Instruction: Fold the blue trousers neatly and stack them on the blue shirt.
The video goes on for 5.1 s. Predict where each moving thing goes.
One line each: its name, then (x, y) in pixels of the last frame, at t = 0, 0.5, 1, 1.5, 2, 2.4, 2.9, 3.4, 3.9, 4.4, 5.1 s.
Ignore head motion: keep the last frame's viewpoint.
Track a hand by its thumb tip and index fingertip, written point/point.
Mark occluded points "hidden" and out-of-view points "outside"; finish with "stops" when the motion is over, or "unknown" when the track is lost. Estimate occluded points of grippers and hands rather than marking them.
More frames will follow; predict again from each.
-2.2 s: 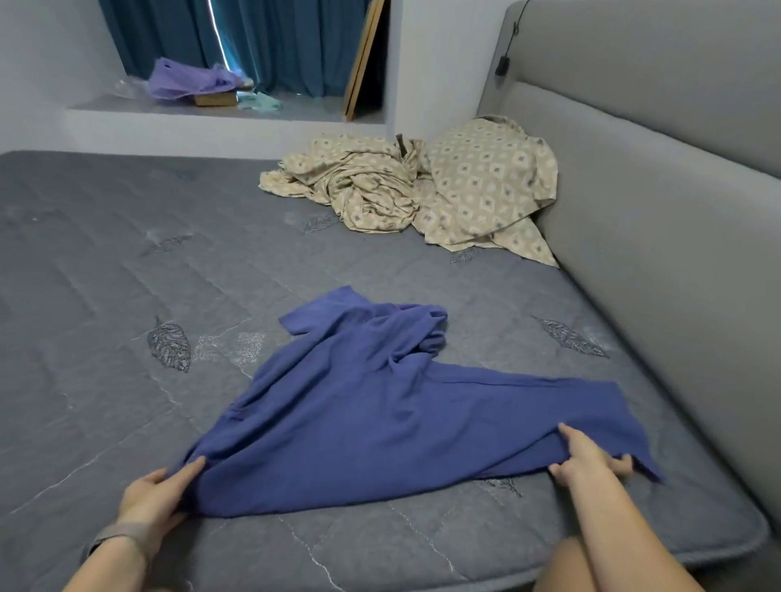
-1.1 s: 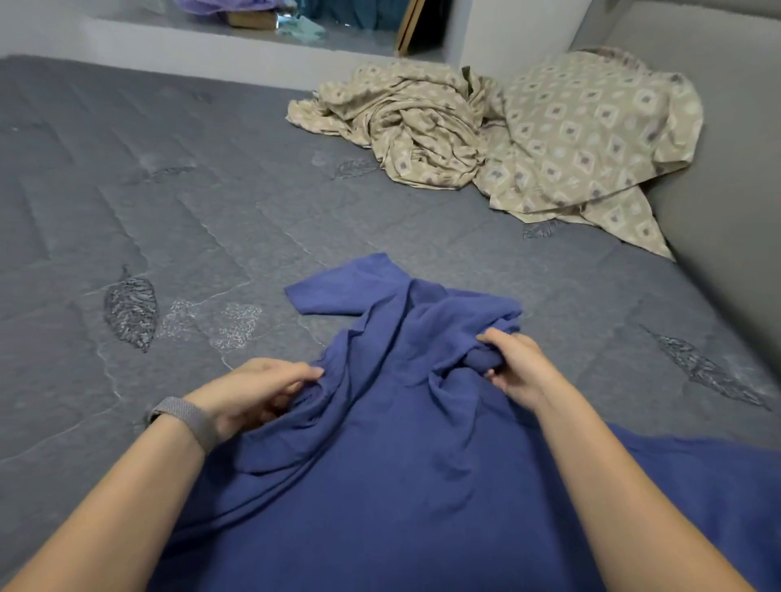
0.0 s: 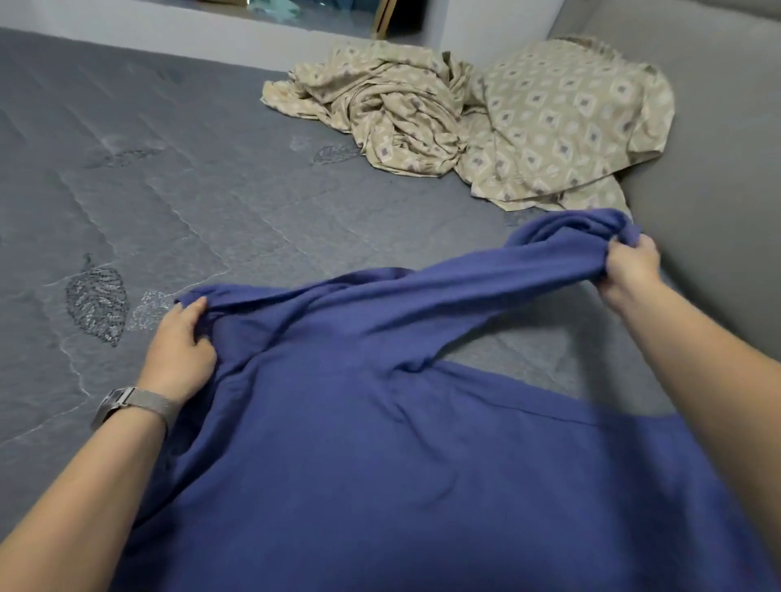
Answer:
blue trousers: (390, 415) (437, 412) (447, 410) (457, 425) (456, 422) (456, 436) (450, 465) (459, 472) (533, 425) (460, 352) (468, 358)
left hand: (198, 342)/(203, 304) (310, 332)/(290, 315) (441, 493)/(431, 442) (390, 489)/(387, 452) (160, 495)/(92, 495) (125, 440)/(141, 431) (168, 492)/(161, 487) (141, 529)/(139, 511) (141, 340)/(164, 354) (310, 329)/(272, 303) (251, 379)/(188, 376)
right hand: (598, 244)/(603, 224) (642, 353)/(691, 334) (678, 389)/(714, 373) (733, 456)/(778, 454) outside outside outside outside outside (575, 329)/(612, 314) (652, 396)/(744, 429)

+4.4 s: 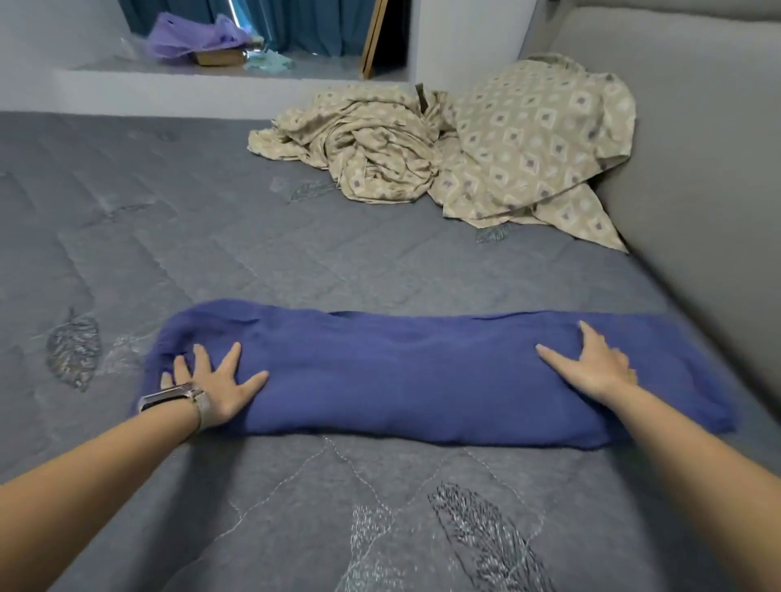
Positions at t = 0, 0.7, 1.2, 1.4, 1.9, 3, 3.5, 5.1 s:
blue trousers: (421, 376) (422, 382) (380, 378) (351, 375) (320, 372) (311, 382) (316, 387) (342, 371)
left hand: (268, 363)/(237, 340) (203, 417)/(150, 417) (206, 369)/(216, 360) (188, 363)/(198, 351) (180, 365)/(190, 348) (177, 367)/(191, 351) (210, 378)/(151, 368) (332, 425)/(340, 375)
right hand: (539, 344)/(582, 325) (625, 410)/(730, 442) (564, 311)/(581, 324) (473, 306)/(475, 300) (336, 427)/(332, 385) (302, 429)/(330, 351) (412, 380)/(427, 345) (457, 397)/(469, 388)

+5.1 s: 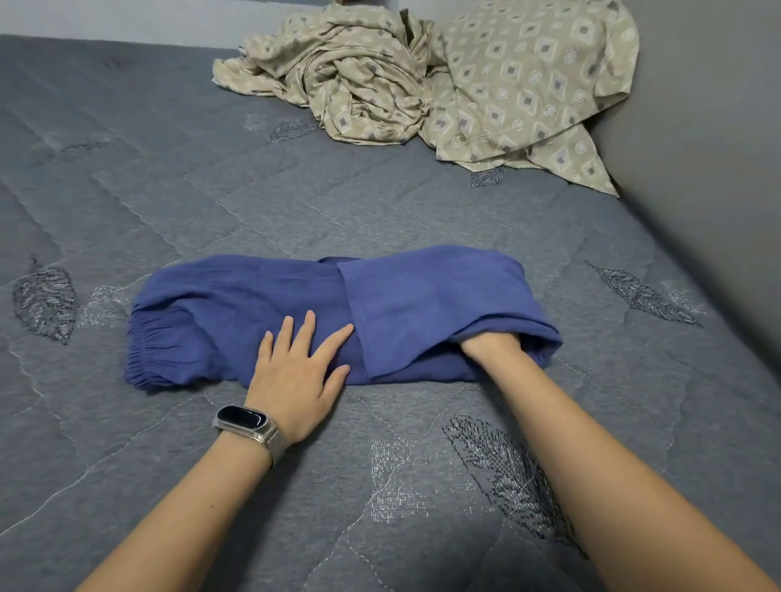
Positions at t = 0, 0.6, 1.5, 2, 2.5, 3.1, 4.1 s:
blue trousers: (348, 315) (337, 309) (369, 320) (432, 316) (426, 320) (430, 321) (421, 319)
left hand: (345, 365)/(346, 318) (339, 355)/(355, 347) (270, 297)/(258, 282) (427, 341)/(408, 287) (337, 367)/(360, 329) (356, 282)/(360, 292) (381, 262)/(357, 266)
right hand: (462, 337)/(472, 329) (398, 345)/(393, 347) (470, 339)/(492, 306) (518, 273)/(508, 299) (503, 281)/(507, 273) (498, 284)/(506, 276) (447, 296)/(494, 249)

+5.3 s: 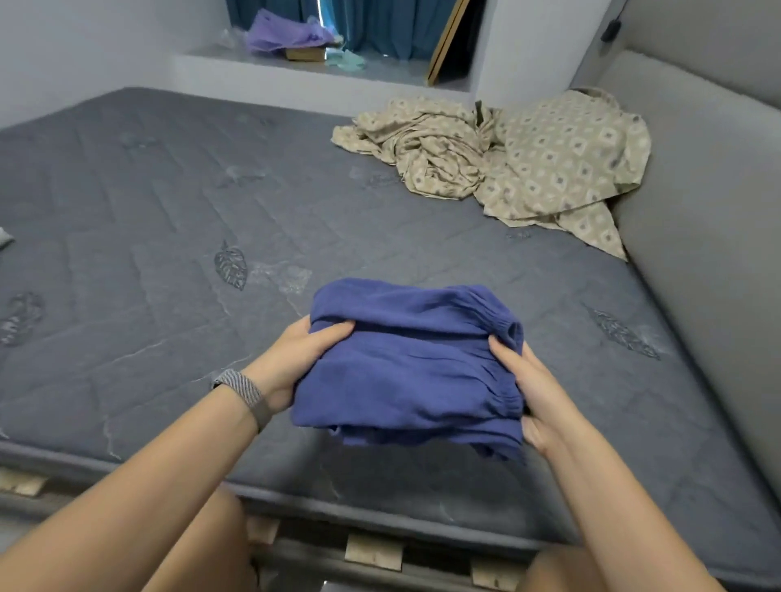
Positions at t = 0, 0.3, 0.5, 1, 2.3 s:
blue trousers: (409, 366) (325, 267) (139, 147) outside outside
left hand: (356, 323)/(359, 314) (267, 246)/(266, 237) (28, 104)/(50, 114) outside outside
right hand: (487, 337)/(482, 321) (383, 230)/(379, 215) (235, 105)/(227, 97) outside outside

